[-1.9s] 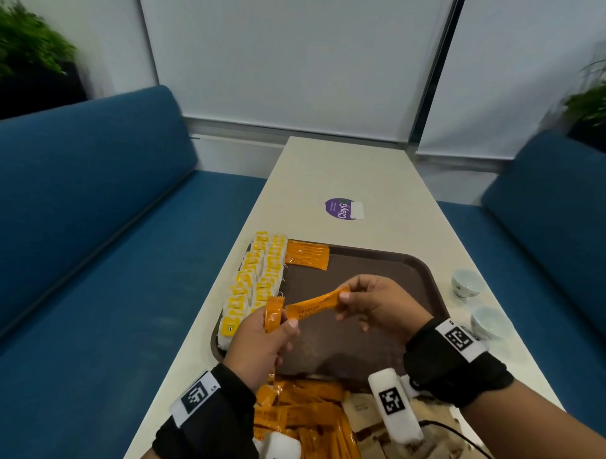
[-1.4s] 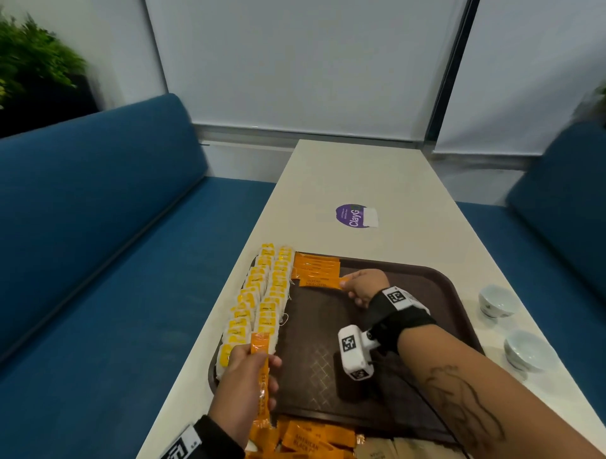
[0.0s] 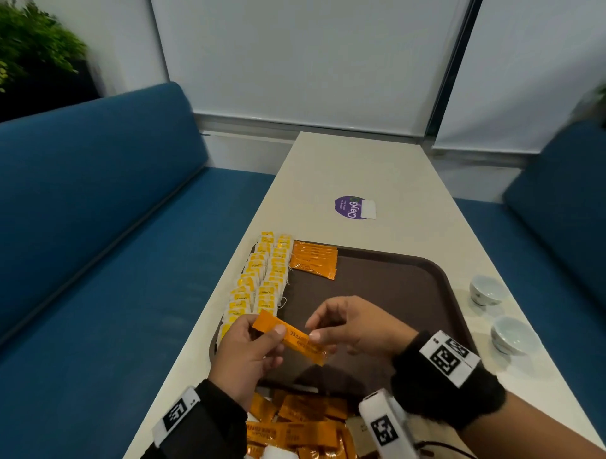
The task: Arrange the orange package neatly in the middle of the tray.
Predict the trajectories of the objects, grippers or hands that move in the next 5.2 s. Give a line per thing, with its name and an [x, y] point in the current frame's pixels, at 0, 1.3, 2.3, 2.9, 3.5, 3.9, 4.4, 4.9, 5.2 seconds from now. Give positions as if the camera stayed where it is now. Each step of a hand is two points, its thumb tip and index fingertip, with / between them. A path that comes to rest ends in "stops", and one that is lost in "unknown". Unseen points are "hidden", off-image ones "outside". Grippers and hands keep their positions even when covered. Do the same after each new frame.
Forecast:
orange coffee sachet: [290, 337] [313, 273] stops
bunch of orange coffee sachets: [298, 432] [298, 432] [298, 432] outside outside [305, 447] [312, 429] [336, 398] [336, 369]
left hand: [282, 324]/[278, 323] [265, 347]/[268, 338] [275, 405]/[274, 377] outside/[268, 420] outside/[264, 440] outside/[287, 446] outside/[306, 449] [337, 410]/[338, 405] [344, 358]/[355, 355]
right hand: [307, 338]/[307, 325] [323, 268]/[334, 266] [322, 297]/[332, 281] outside/[333, 458] outside outside/[330, 420] outside/[330, 435] [337, 402]/[341, 378] [350, 348]/[333, 339]

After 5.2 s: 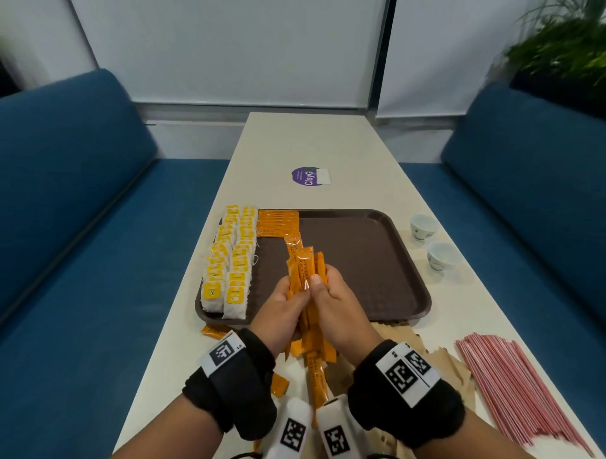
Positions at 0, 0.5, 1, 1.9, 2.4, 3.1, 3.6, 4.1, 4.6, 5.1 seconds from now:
bunch of orange coffee sachets: [307, 298] [300, 297] [297, 302] [287, 292] [263, 295] [247, 290] [253, 300] [252, 303] [255, 304] [272, 314]
orange coffee sachet: hidden hidden hidden hidden [294, 299] [308, 265] [282, 236] [277, 238] [279, 239] [276, 230]
left hand: [310, 280]/[318, 277] [315, 277]/[314, 280] [319, 301]/[322, 301] [308, 293]/[316, 281] [282, 290]/[286, 273] [268, 275]/[272, 278] [272, 290]/[284, 293] [270, 292]/[281, 295] [272, 293]/[282, 294] [295, 306]/[289, 309]
right hand: [312, 269]/[299, 267] [302, 262]/[283, 268] [284, 264]/[283, 238] [264, 356]/[295, 253] [307, 320]/[306, 309] [334, 267]/[329, 265] [302, 231]/[299, 226] [293, 233]/[295, 229] [289, 236]/[300, 227] [276, 255]/[276, 250]

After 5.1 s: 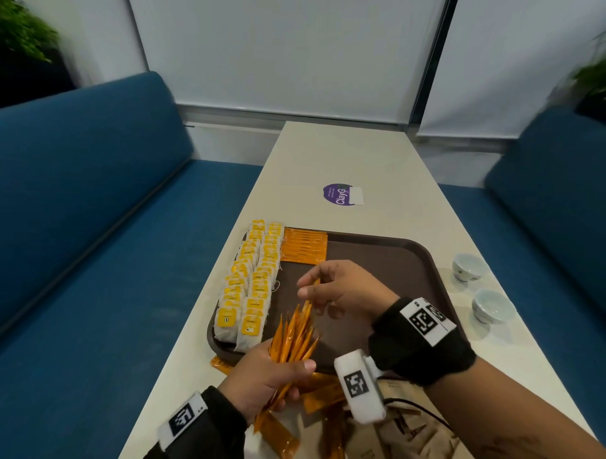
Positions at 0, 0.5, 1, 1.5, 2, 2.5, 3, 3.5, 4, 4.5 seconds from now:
bunch of orange coffee sachets: [288, 355] [265, 348] [269, 307] [232, 306] [243, 327] [241, 333] [246, 334] [263, 334] [251, 329] [249, 325]
orange coffee sachet: [306, 313] [324, 281] [316, 345] [290, 312] [312, 259] [302, 265] stops
orange coffee sachet: hidden hidden hidden hidden hidden hidden hidden hidden [285, 336] [277, 294]
left hand: [316, 357]/[308, 355] [288, 340]/[288, 350] [292, 310]/[283, 302] [256, 298]/[254, 298] [262, 316]/[269, 320] [259, 325]/[267, 329] [267, 325]/[273, 331] [286, 333]/[292, 332] [280, 335]/[278, 324] [276, 315]/[277, 310]
right hand: [300, 292]/[300, 286] [335, 274]/[338, 264] [289, 332]/[297, 311] [320, 323]/[318, 315] [337, 260]/[335, 259] [319, 262]/[319, 267] [314, 258]/[324, 267] [278, 296]/[289, 300] [303, 317]/[308, 305] [290, 318]/[294, 313]

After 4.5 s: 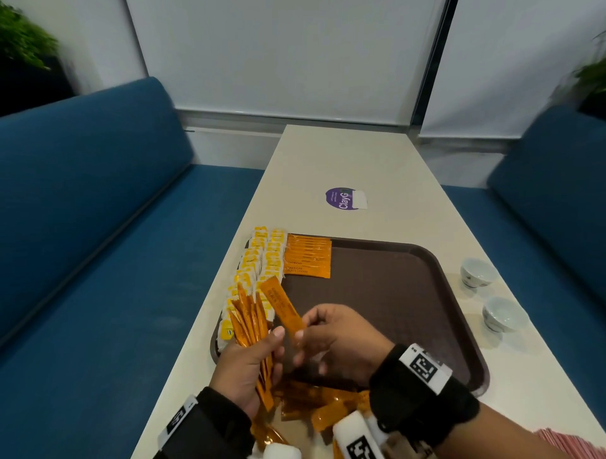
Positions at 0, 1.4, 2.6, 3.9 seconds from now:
bunch of orange coffee sachets: [254, 339] [255, 350] stops
orange coffee sachet: [282, 306] [307, 277] [309, 279] hidden
orange coffee sachet: hidden hidden [299, 311] [306, 279]
left hand: [281, 328]/[282, 323] [273, 334]/[281, 338] [287, 335]/[288, 329] [272, 331]/[284, 336]
right hand: [296, 331]/[299, 326] [316, 272]/[328, 270] [309, 335]/[311, 326] [321, 275]/[330, 272]

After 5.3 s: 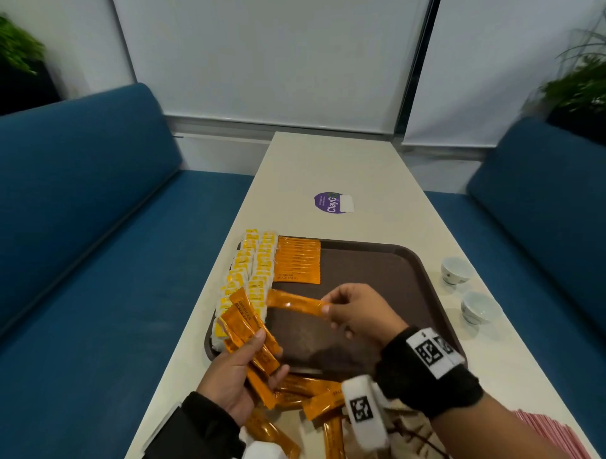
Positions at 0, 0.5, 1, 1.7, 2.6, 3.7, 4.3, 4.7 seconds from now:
bunch of orange coffee sachets: [250, 341] [247, 342] [248, 343] [259, 353] [244, 346] [250, 348] [251, 359] [245, 352]
orange coffee sachet: [297, 303] [299, 286] [296, 284] [298, 286] hidden hidden hidden hidden
orange coffee sachet: hidden hidden hidden [275, 324] [296, 291] stops
orange coffee sachet: hidden hidden hidden hidden hidden hidden [264, 335] [265, 322]
left hand: [266, 330]/[274, 336] [265, 332]/[270, 336] [266, 334]/[271, 336] [286, 336]/[292, 335] [258, 330]/[270, 335] [265, 323]/[276, 328] [283, 329]/[291, 328] [275, 338]/[279, 330]
right hand: [323, 308]/[322, 307] [317, 283]/[319, 285] [307, 280]/[316, 282] [283, 352]/[290, 345] [311, 290]/[313, 290] [321, 283]/[329, 280] [279, 370]/[284, 346] [280, 352]/[283, 330]

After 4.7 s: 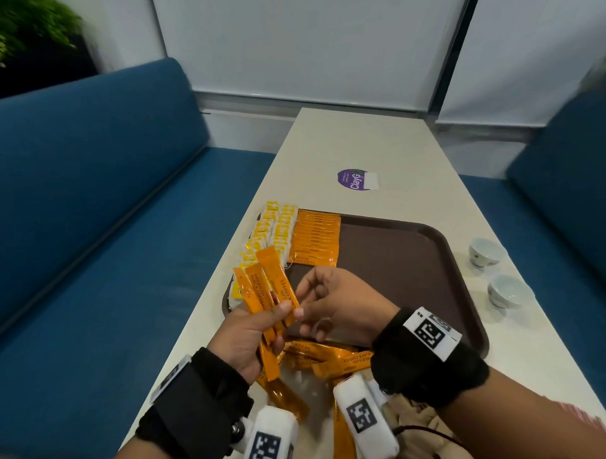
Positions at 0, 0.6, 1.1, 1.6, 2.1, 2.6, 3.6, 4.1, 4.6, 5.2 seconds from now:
bunch of orange coffee sachets: [259, 312] [233, 312] [237, 320] [247, 320] [251, 323] [252, 322] [235, 331] [237, 330] [242, 334] [279, 323]
orange coffee sachet: [278, 284] [318, 268] [314, 268] [312, 265] [313, 267] [312, 269] hidden hidden hidden hidden
orange coffee sachet: hidden hidden hidden hidden hidden [266, 299] [314, 269] stops
left hand: [289, 302]/[292, 295] [257, 297]/[263, 296] [257, 302]/[266, 301] [269, 303]/[274, 305] [270, 307]/[278, 307] [272, 293]/[287, 289] [252, 297]/[267, 296] [254, 298]/[269, 297] [256, 294]/[272, 299] [304, 322]/[310, 318]
right hand: [293, 314]/[297, 294] [339, 260]/[338, 257] [327, 256]/[333, 264] [322, 265]/[338, 273] [325, 261]/[336, 262] [277, 332]/[286, 319] [334, 272]/[337, 266] [321, 270]/[332, 260] [319, 269]/[332, 259] [282, 294]/[289, 292]

